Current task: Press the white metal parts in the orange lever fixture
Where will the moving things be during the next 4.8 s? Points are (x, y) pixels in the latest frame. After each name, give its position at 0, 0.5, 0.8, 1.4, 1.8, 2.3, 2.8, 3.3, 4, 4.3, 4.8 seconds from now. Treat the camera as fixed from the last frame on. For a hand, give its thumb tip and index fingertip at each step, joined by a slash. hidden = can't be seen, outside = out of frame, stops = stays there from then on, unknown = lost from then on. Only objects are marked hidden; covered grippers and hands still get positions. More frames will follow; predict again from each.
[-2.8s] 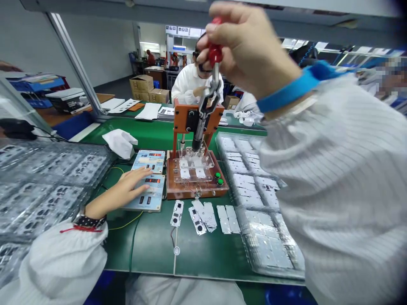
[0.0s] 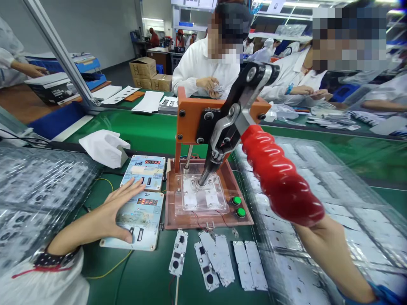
red-handled press lever: (273, 169) (273, 169) (273, 169) (276, 138) (252, 10) (243, 24) stops
white metal plate: (189, 194) (189, 194) (189, 194) (189, 194) (189, 194) (189, 194) (189, 194) (189, 194) (190, 194) (191, 192) (197, 200)
left hand: (134, 239)/(144, 185) (135, 238)/(146, 187) (136, 238)/(147, 188) (136, 237)/(148, 187) (137, 235)/(147, 187) (140, 225)/(146, 187) (139, 220)/(145, 186) unknown

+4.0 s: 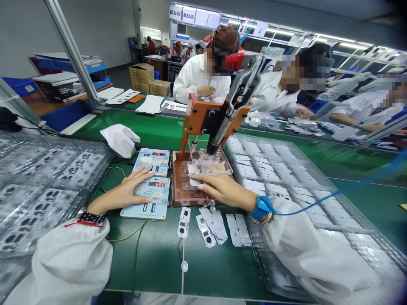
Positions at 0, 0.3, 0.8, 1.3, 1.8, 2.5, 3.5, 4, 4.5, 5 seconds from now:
white metal plate: hidden hidden hidden (212, 192) (224, 242) (183, 248) (177, 244) stops
white metal plate: (194, 175) (195, 174) (199, 180) (210, 190) (225, 242) (185, 249) (185, 243) stops
white plate with wired round speaker: (184, 222) (184, 222) (184, 222) (184, 222) (184, 217) (171, 223) (195, 174) stops
left hand: (152, 200)/(154, 174) (153, 200)/(154, 175) (152, 199)/(154, 174) (162, 205)/(162, 208) (176, 234)/(189, 220) (168, 224)/(177, 219) (192, 176)/(198, 169) (197, 183)/(201, 170) (196, 184)/(204, 174) (197, 184)/(200, 180)
right hand: (199, 186)/(190, 177) (194, 190)/(189, 182) (193, 188)/(189, 178) (203, 200)/(196, 180) (215, 249)/(209, 229) (174, 286)/(172, 242) (196, 275)/(186, 250) (196, 269)/(184, 246) (197, 264)/(185, 244) (200, 262)/(187, 243)

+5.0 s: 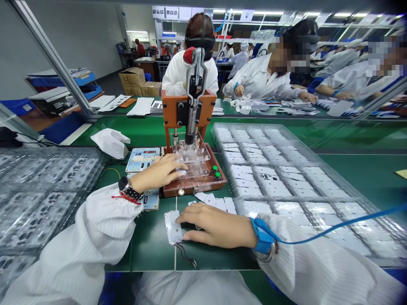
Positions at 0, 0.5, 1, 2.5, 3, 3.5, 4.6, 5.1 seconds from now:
red-handled press lever: (190, 56) (190, 56) (190, 56) hidden hidden (236, 29) (213, 129) (215, 133)
left hand: (183, 173)/(187, 170) (184, 173)/(186, 171) (174, 169)/(187, 171) (179, 176)/(180, 147) (165, 158)/(169, 138) (144, 180)/(148, 165) (151, 202)/(152, 165) (151, 198)/(150, 164)
right hand: (185, 239)/(176, 226) (188, 234)/(178, 221) (192, 217)/(183, 215) unknown

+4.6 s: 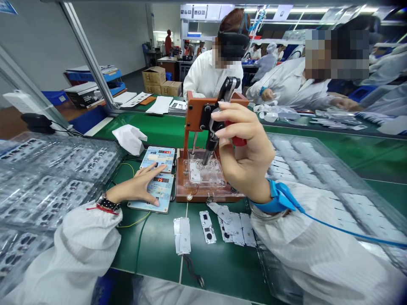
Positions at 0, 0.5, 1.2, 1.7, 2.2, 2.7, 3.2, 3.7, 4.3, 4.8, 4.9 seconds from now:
left hand: (161, 203)/(166, 166) (162, 200)/(164, 164) (160, 190)/(155, 166) (159, 192)/(156, 167) (155, 198)/(153, 168) (143, 174)/(145, 169) (137, 172)/(138, 168) stops

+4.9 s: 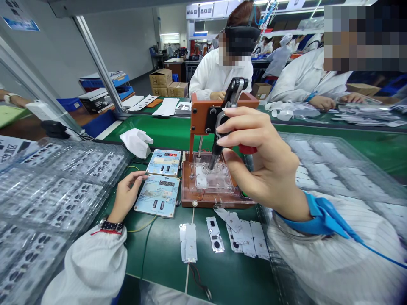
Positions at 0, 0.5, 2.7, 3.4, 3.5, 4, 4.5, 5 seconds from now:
red-handled press lever: (245, 144) (245, 143) (231, 53) stops
white plate with wired round speaker: (201, 176) (201, 176) (201, 176) (247, 203) (314, 173) (239, 103) (250, 104) hidden
left hand: (143, 177)/(145, 174) (143, 176)/(146, 174) (147, 180)/(152, 177) (148, 180)/(151, 178) (148, 181)/(151, 178) (151, 181)/(152, 179) (150, 181)/(153, 179) (148, 180)/(151, 178)
right hand: (230, 153)/(220, 151) (232, 153)/(222, 151) (237, 186)/(229, 191) (241, 195)/(234, 198) (289, 161)/(286, 163) (243, 102)/(243, 106) (252, 115)/(248, 114) (208, 252)/(197, 247)

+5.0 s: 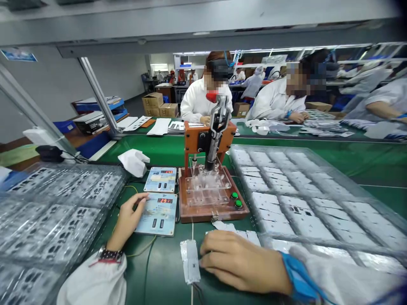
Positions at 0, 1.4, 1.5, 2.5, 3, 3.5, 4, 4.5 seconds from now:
white metal plate: (186, 262) (378, 79) hidden hidden hidden hidden hidden hidden
white metal plate: (193, 260) (376, 82) hidden hidden hidden hidden hidden hidden
white plate with black patches: (215, 244) (215, 244) (215, 244) (215, 244) (215, 244) (215, 244) (215, 244) (211, 257)
white metal plate: (224, 227) (224, 227) (224, 227) (224, 227) (224, 227) (224, 227) (229, 233) (224, 243)
right hand: (210, 266)/(200, 262) (391, 92)/(387, 100) unknown

